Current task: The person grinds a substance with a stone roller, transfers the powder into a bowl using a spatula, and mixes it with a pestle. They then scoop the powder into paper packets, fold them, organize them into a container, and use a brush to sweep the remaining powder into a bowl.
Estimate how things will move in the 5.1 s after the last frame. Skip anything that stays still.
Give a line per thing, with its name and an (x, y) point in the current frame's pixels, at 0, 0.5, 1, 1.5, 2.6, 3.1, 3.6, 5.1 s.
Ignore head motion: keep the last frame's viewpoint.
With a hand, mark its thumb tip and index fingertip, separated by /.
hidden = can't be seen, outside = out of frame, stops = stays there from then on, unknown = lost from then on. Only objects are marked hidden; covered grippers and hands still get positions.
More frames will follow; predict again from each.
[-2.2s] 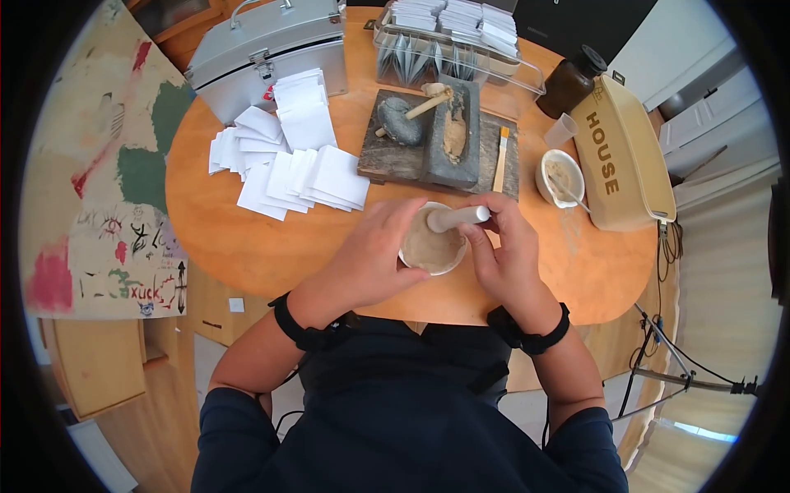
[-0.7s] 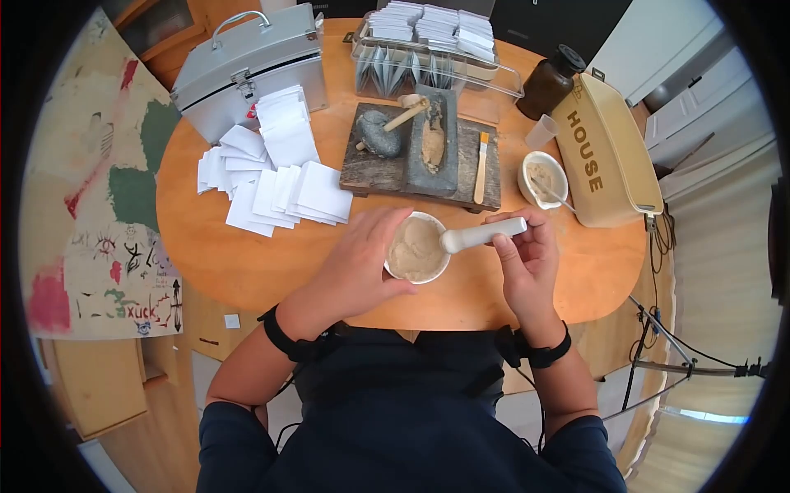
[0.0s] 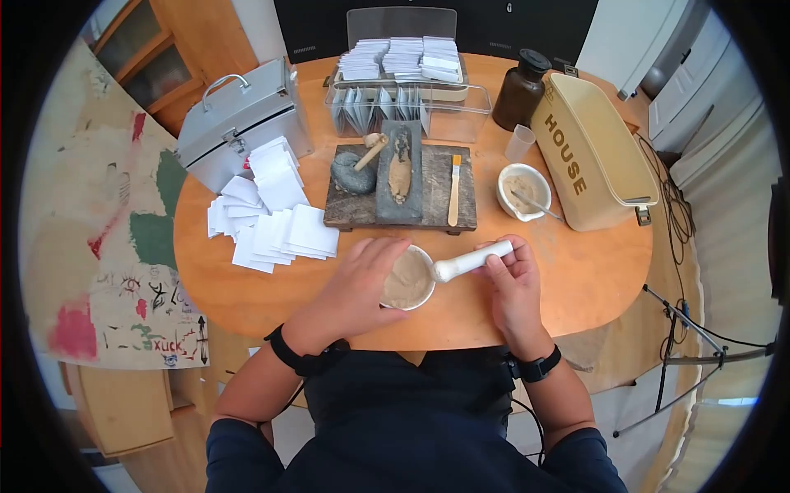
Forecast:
small white mortar bowl: (404, 277) (406, 271) (507, 189) (532, 169) hidden hidden (544, 174) (454, 250)
white pestle: (474, 260) (496, 255) (505, 258) (515, 258) (529, 256) (533, 255) (536, 255) (462, 243)
left hand: (403, 312)/(410, 242) (408, 309)/(408, 232) (497, 233)/(500, 132) (517, 192)/(546, 132) (519, 180)/(564, 158) (520, 183)/(566, 163) (513, 175)/(559, 151) (446, 290)/(465, 198)
right hand: (490, 256)/(498, 240) (516, 250)/(522, 236) (522, 254)/(529, 240) (527, 258)/(532, 242) (536, 257)/(540, 241) (537, 256)/(541, 241) (537, 257)/(541, 242) (500, 216)/(507, 198)

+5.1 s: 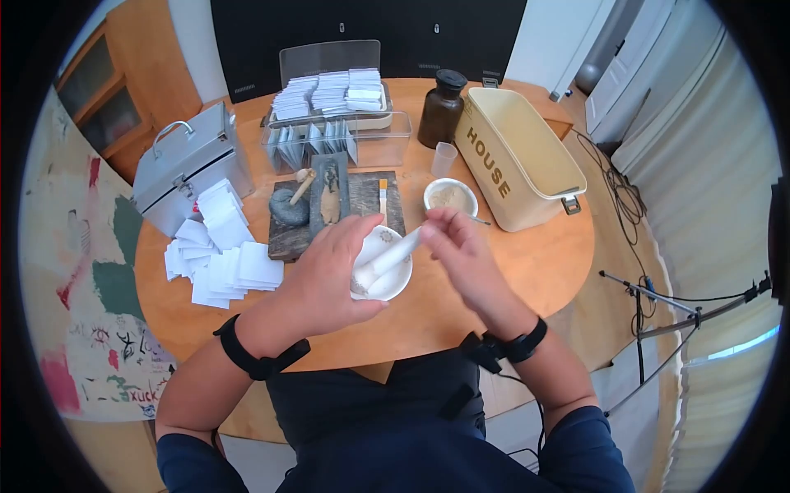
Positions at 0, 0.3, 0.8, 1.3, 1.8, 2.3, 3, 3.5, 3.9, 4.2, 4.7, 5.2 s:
small white mortar bowl: (379, 264) (344, 256) (334, 231) (349, 225) (360, 199) (437, 165) (457, 184) (457, 187) (450, 185) stops
white pestle: (389, 258) (354, 249) (345, 224) (359, 218) (368, 190) (445, 156) (464, 174) (463, 176) (457, 181) stops
white spouted bowl with powder and spoon: (451, 201) (451, 201) (448, 206) (450, 237) stops
small clear plastic cup: (443, 159) (443, 159) (443, 159) (443, 159) (440, 161) (492, 164) (514, 183) (504, 178) (467, 146) (439, 145) (438, 148) (436, 151)
left hand: (379, 302)/(381, 217) (345, 294)/(344, 207) (334, 273)/(330, 181) (348, 263)/(346, 173) (361, 234)/(354, 151) (437, 191)/(428, 124) (460, 207)/(449, 153) (460, 211)/(447, 158) (393, 168)/(393, 141) (274, 239)/(271, 205) (200, 213)/(249, 200) (330, 207)/(334, 169)
right hand: (420, 229)/(427, 212) (441, 153)/(452, 142) (434, 217)/(452, 188) (433, 245)/(461, 216) (447, 157)/(447, 150) (505, 168)/(498, 145) (532, 189)/(524, 168) (521, 184)/(514, 163) (484, 149)/(475, 133) (448, 138)/(448, 134) (406, 153)/(410, 147) (376, 179)/(363, 166)

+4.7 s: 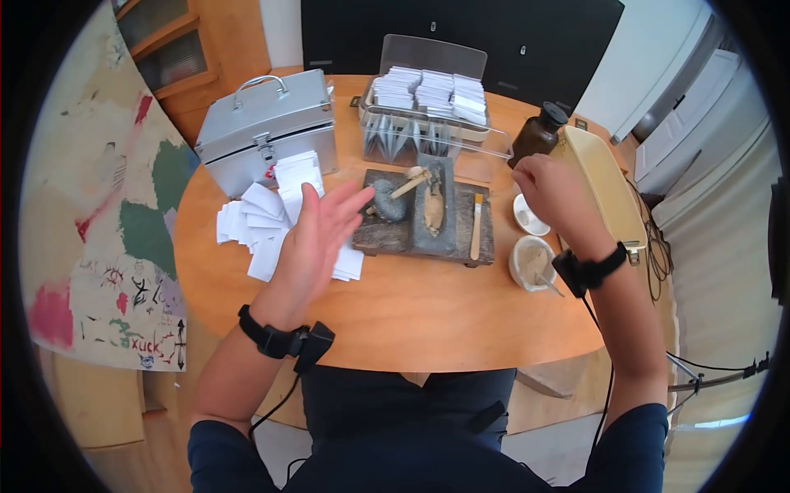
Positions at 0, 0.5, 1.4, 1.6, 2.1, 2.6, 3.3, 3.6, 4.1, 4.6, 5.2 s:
stone roller wheel with wooden axle: (389, 200) (389, 200) (389, 200) (389, 200) (388, 200) (419, 181) (437, 180) (438, 189) (438, 190) (437, 187) (436, 194)
left hand: (306, 184)/(354, 183) (482, 222)/(477, 182) (366, 212)/(368, 180) (366, 210)/(364, 187) (366, 208)/(367, 196) (398, 180)/(396, 178) (420, 177)/(414, 177) (422, 187)/(417, 185) (417, 182)/(414, 189) (417, 174)/(414, 182) (413, 186)/(408, 191)
right hand: (519, 178)/(522, 173) (508, 201)/(487, 182) (486, 188)/(481, 167) (455, 182)/(448, 164) (423, 180)/(421, 173) (468, 180)/(460, 178) (486, 185)/(482, 178) (483, 193)/(478, 188) (476, 198)/(479, 194) (476, 196)/(476, 191) (479, 200)/(477, 197)

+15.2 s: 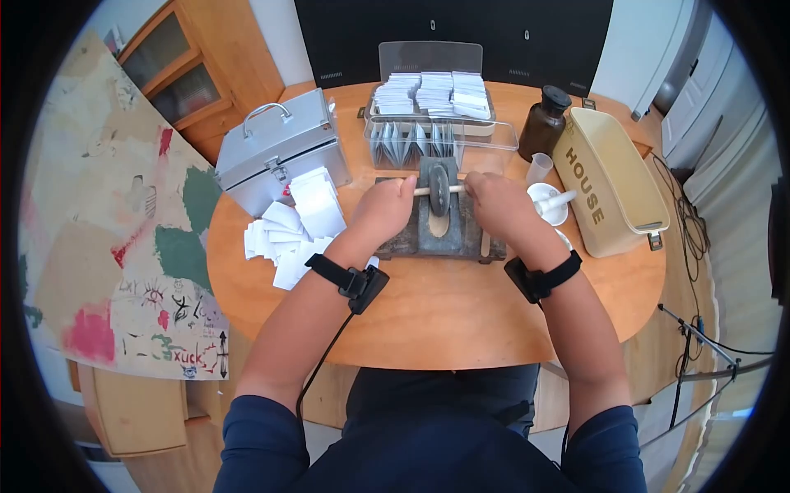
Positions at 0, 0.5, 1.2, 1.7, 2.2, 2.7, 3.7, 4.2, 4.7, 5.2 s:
silver metal case lid with handle: (275, 133) (275, 133) (275, 133) (275, 133) (271, 134) (263, 115) (261, 103) stops
left hand: (411, 179)/(400, 204) (411, 186)/(399, 213) (409, 181)/(400, 209) (353, 170)/(341, 170) (289, 160)/(284, 134) (264, 122)/(254, 103) (260, 103)/(253, 89) stops
right hand: (477, 192)/(477, 193) (480, 201)/(477, 200) (477, 199)/(474, 193) (470, 192)/(479, 171) (426, 176)/(428, 151) (348, 127)/(337, 117) (323, 130)/(318, 126) (342, 122)/(322, 130) (333, 128)/(329, 130) (328, 128)/(331, 127)

